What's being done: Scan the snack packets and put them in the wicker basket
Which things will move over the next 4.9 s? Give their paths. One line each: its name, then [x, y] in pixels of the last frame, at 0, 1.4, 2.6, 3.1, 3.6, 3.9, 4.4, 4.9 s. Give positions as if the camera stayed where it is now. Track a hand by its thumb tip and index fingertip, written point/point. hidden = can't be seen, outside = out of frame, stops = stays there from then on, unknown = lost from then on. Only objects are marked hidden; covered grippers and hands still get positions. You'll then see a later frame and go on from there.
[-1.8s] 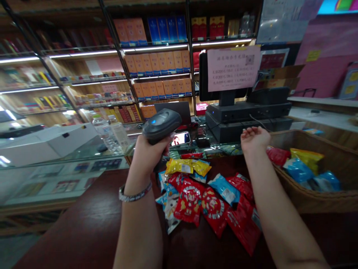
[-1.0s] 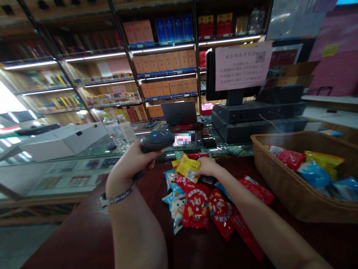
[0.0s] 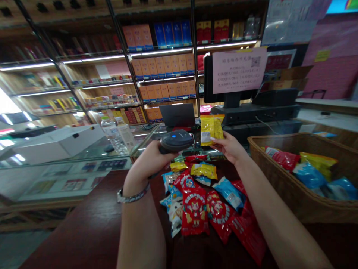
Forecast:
black handheld barcode scanner: [176, 141] [170, 133] [171, 134] [171, 135] [184, 140] [185, 140] [172, 135] [173, 136]
yellow snack packet: [211, 129] [283, 144] [302, 156] stops
yellow snack packet: [204, 171] [204, 171] [204, 175] [210, 144] [214, 136] [216, 136] [277, 123] hidden
left hand: [181, 154]/[173, 161] [178, 146]/[175, 150] [180, 148]/[174, 153] [181, 149]/[175, 154] [190, 153]/[181, 158] [190, 153]/[182, 159] [181, 149]/[177, 152] [182, 150]/[176, 154]
right hand: [211, 139]/[213, 133] [272, 124]/[260, 125] [214, 186]/[210, 172] [211, 153]/[213, 149] [213, 144]/[216, 142] [213, 143]/[215, 139] [272, 121]/[261, 120] [302, 135]/[297, 124]

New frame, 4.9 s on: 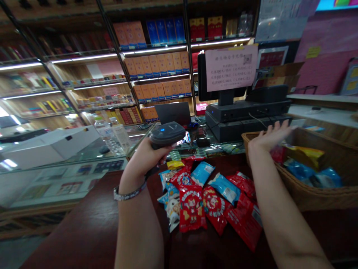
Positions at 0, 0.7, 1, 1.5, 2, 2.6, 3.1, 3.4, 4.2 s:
black handheld barcode scanner: [167, 134] [168, 135] [165, 134] [168, 136] [180, 146] [177, 141] [166, 134] [168, 134] [189, 161]
blue snack packet: [202, 173] [202, 173] [203, 174] [201, 146] [206, 132] [207, 130] [292, 141] hidden hidden
left hand: [176, 148]/[171, 152] [177, 148]/[170, 155] [174, 148]/[168, 154] [176, 151]/[169, 156] [181, 161]/[180, 159] [183, 155]/[175, 158] [175, 148]/[170, 152] [177, 149]/[170, 154] [185, 175]/[188, 170]
right hand: [291, 129]/[286, 119] [203, 164]/[209, 165] [203, 170]/[209, 169] [206, 140]/[208, 144] [214, 125]/[213, 129] [219, 125]/[216, 127] [264, 124]/[258, 123] [241, 118]/[233, 127] [220, 182]/[218, 175]

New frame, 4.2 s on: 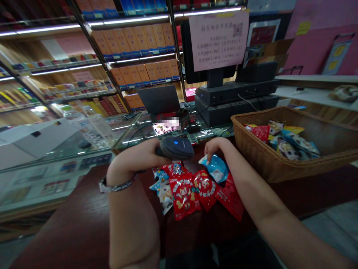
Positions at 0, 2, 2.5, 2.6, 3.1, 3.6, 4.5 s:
black handheld barcode scanner: [176, 148] [154, 120] [166, 127] [169, 128] [177, 131] [171, 134] [182, 161]
blue snack packet: [215, 168] [284, 129] stops
red snack packet: [230, 163] [230, 163] [230, 163] [228, 164] [225, 164] [202, 151] [204, 144]
left hand: [172, 162]/[176, 157] [164, 135]/[156, 143] [171, 143]/[164, 146] [173, 144]/[169, 144] [178, 146]/[179, 142] [182, 144]/[179, 147] [180, 171]/[181, 168]
right hand: [209, 165]/[208, 159] [216, 111]/[216, 118] unknown

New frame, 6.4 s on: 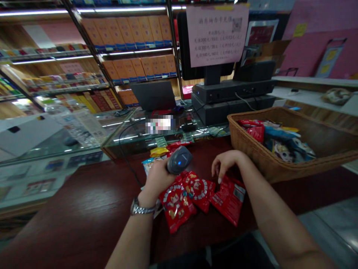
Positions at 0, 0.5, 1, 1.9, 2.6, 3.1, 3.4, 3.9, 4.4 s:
black handheld barcode scanner: [178, 161] [180, 161] [179, 161] [174, 159] [172, 157] [171, 157] [171, 155] [155, 151] [158, 150]
red snack packet: [228, 198] [222, 189] [197, 149] [197, 141] [207, 129] [254, 127] stops
red snack packet: [200, 191] [200, 191] [200, 191] [200, 191] [200, 191] [200, 191] [201, 191] [195, 166] [209, 161]
red snack packet: [177, 205] [177, 205] [177, 205] [177, 205] [177, 205] [177, 205] [177, 205] [177, 205] [184, 182]
red snack packet: [165, 171] [165, 171] [165, 171] [165, 171] [165, 171] [165, 171] [165, 171] [165, 171] [175, 159]
left hand: [174, 171]/[176, 169] [177, 171]/[176, 170] [177, 169]/[177, 167] [176, 169]/[178, 164] [175, 167]/[175, 162] [174, 167]/[173, 165] [172, 167]/[171, 162] [161, 159]/[159, 155] [163, 160]/[160, 159]
right hand: [222, 184]/[215, 178] [218, 175]/[216, 172] [200, 153]/[207, 150] [201, 144]/[201, 136] [213, 131]/[211, 128] [216, 126]/[206, 131] [196, 188]/[197, 174] [187, 162]/[192, 144] [177, 187]/[174, 174]

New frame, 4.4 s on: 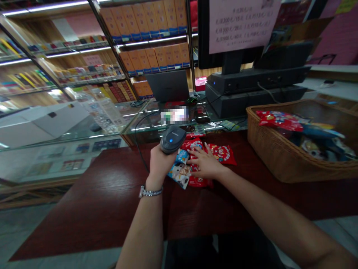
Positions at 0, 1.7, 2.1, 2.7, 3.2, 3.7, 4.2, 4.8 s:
black handheld barcode scanner: [173, 139] [185, 145] [187, 146] [187, 147] [196, 154] [196, 155] [193, 153] [193, 153]
red snack packet: [200, 170] [220, 131] [214, 137] [215, 133] [214, 130] [213, 132] [260, 104] [318, 110]
red snack packet: [193, 146] hidden hidden hidden hidden hidden [191, 139] [191, 139]
left hand: [178, 148]/[175, 147] [185, 155]/[184, 153] [186, 156]/[185, 154] [186, 156]/[185, 154] [190, 163]/[193, 161] [192, 165]/[193, 165] [190, 163]/[191, 161] [188, 164]/[189, 163]
right hand: [190, 175]/[186, 164] [223, 128]/[222, 130] [214, 141]/[215, 136] [218, 134]/[217, 133] [222, 131]/[218, 130] [220, 131]/[214, 128] [252, 117]/[251, 104] [279, 103]/[287, 97]

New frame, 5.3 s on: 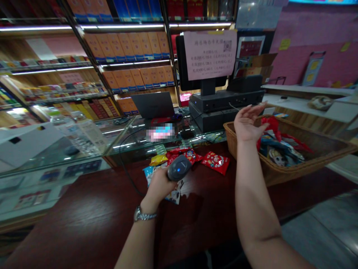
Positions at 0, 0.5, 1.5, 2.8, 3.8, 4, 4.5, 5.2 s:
red snack packet: [215, 162] [214, 163] [215, 152] [189, 153] [185, 156] [185, 155] [187, 155] [190, 151]
right hand: [262, 120]/[267, 110] [204, 159]/[207, 152] [211, 144]/[209, 146] [189, 157]/[190, 150] [188, 161]/[187, 153] [188, 161]/[188, 153] [188, 161]/[187, 153] [191, 157]/[190, 149]

